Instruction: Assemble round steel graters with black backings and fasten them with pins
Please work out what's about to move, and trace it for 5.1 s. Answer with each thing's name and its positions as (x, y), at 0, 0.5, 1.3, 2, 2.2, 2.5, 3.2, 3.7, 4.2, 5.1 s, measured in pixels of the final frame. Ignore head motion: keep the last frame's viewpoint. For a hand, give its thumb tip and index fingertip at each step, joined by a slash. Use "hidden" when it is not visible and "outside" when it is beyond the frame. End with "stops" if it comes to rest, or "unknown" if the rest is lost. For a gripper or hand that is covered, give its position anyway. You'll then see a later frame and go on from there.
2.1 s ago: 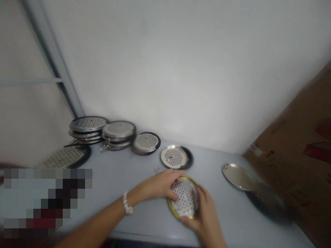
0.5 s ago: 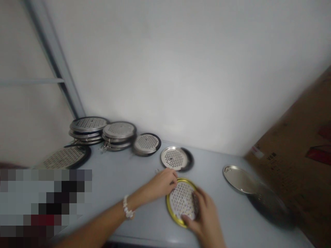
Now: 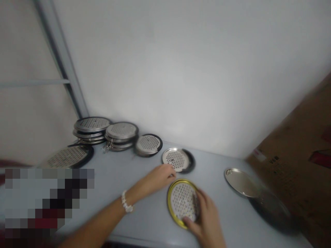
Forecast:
yellow-rimmed perforated disc: (184, 203) (178, 197) stops
small metal pin clip: hidden hidden hidden (160, 177) (160, 177) (176, 170) (181, 166) (181, 169) (180, 169) (178, 172)
left hand: (173, 178)/(174, 181) (155, 173)/(160, 174) (156, 173)/(163, 174) (153, 179)/(159, 178) (152, 178)/(157, 180) (175, 172)/(175, 170) (180, 166)/(178, 166) (180, 170)/(182, 169) (179, 169)/(180, 169) (179, 174)/(178, 172)
right hand: (185, 215)/(195, 192) (179, 201)/(187, 179) (191, 162)/(189, 160) (187, 165)/(184, 165) (188, 164)/(185, 165) (181, 169)/(179, 168) (180, 166)/(181, 171) (180, 172)/(180, 173) (182, 170)/(183, 176) (178, 174)/(177, 173)

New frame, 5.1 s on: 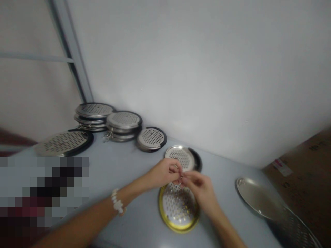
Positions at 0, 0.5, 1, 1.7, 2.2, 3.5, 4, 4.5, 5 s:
small metal pin clip: (182, 176) (183, 174) (186, 172) (185, 171) (185, 171) (187, 174) (186, 174) (187, 175) (188, 176)
left hand: (182, 178)/(182, 175) (185, 177)/(182, 173) (188, 175)/(187, 170) (185, 173)/(188, 173) (184, 172)/(186, 171) (186, 178)/(187, 180) (183, 178)/(184, 180) (184, 178)/(185, 180) (187, 179)/(189, 181)
right hand: (182, 178)/(181, 176) (184, 175)/(184, 175) (188, 172)/(184, 171) (186, 173)/(181, 171) (185, 173)/(180, 173) (189, 175)/(182, 174) (187, 176)/(182, 177) (187, 176)/(185, 185) (190, 178)/(185, 181)

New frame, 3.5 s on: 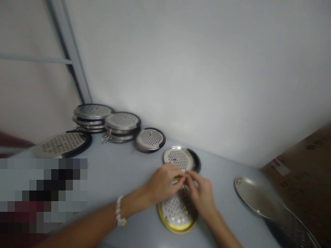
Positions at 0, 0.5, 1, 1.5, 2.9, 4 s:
left hand: (184, 178)/(186, 181) (182, 179)/(182, 181) (183, 178)/(184, 181) (186, 180)/(188, 181) (182, 181)/(178, 183) (186, 178)/(186, 181)
right hand: (187, 176)/(181, 175) (186, 177)/(180, 177) (186, 177)/(183, 186) (189, 179)/(184, 181) (187, 185)/(188, 196) (190, 173)/(188, 184)

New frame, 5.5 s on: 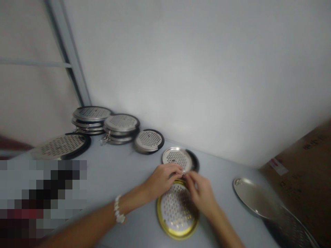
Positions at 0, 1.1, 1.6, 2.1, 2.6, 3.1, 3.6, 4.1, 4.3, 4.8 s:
round perforated steel grater plate: (177, 160) (177, 160) (177, 158) (176, 157) (175, 157) (189, 174) (183, 199) (174, 206) (175, 207) (176, 207)
small metal pin clip: (184, 174) (188, 173) (205, 162) (201, 164) (195, 165) (194, 166) (193, 167) (181, 178) (185, 173) hidden
left hand: (181, 175)/(184, 177) (180, 170)/(182, 165) (172, 168)/(173, 169) (173, 166)/(174, 168) (173, 167)/(174, 168) (176, 159)/(175, 163) (174, 176)/(175, 168) (169, 174)/(169, 178) (174, 179)/(171, 179) (175, 190)/(172, 180)
right hand: (187, 177)/(182, 179) (192, 171)/(187, 175) (205, 165)/(204, 166) (201, 165)/(199, 168) (195, 165)/(193, 171) (206, 165)/(203, 168) (193, 169)/(191, 176) (182, 177)/(179, 185) (190, 175)/(186, 179) (211, 229)/(203, 222)

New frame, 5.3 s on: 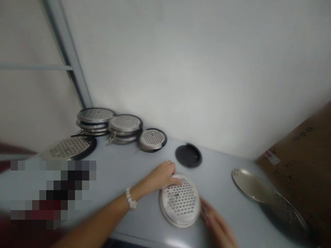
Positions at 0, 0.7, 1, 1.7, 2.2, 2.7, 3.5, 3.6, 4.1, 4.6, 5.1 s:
round perforated steel grater plate: (180, 200) (180, 201) (180, 200) (179, 188) (182, 167) (185, 169) (184, 168) (184, 168) (186, 170) (188, 163) (186, 158)
round black backing: (188, 156) (188, 156) (188, 156) (189, 158) (197, 165) (198, 167) (199, 171) (199, 171) (199, 173) (196, 168) (189, 153)
small metal pin clip: hidden hidden (198, 201) (201, 173) (202, 159) hidden hidden hidden hidden hidden hidden
left hand: (182, 183)/(174, 176) (184, 183)/(174, 174) (184, 179)/(173, 175) (182, 166)/(178, 170) (176, 158)/(173, 155) (176, 164)/(175, 159) (176, 153)/(177, 149) (176, 153)/(177, 149) (178, 157)/(179, 154) (178, 169)/(182, 157) (179, 161)/(177, 159)
right hand: (208, 214)/(199, 210) (195, 221)/(189, 216) (202, 204)/(197, 197) (198, 156)/(196, 160) (203, 158)/(201, 163) unknown

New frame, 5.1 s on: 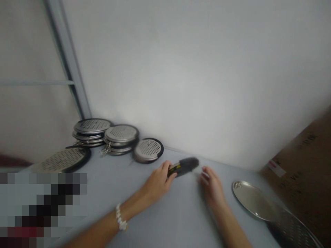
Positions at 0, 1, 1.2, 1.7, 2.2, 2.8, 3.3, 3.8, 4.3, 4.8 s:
yellow-rimmed perforated disc: (177, 167) (180, 189) (176, 187) stops
round black backing: (186, 165) (183, 175) (182, 176) (180, 171) stops
small metal pin clip: hidden (185, 174) (185, 175) (180, 178) (180, 178) (180, 179) (179, 181) stops
left hand: (175, 174)/(173, 172) (175, 182)/(178, 174) (177, 188)/(180, 173) (182, 180)/(183, 174) (177, 176)/(180, 177) (180, 180)/(181, 181) (182, 181)/(180, 186) (176, 179)/(177, 183) stops
right hand: (205, 168)/(203, 168) (187, 174)/(184, 178) (187, 174)/(184, 178) (182, 181)/(178, 185) (183, 180)/(179, 181) (179, 181)/(177, 181) (177, 185)/(177, 182) (183, 186)/(180, 187) (185, 186)/(181, 188) (184, 183)/(182, 188)

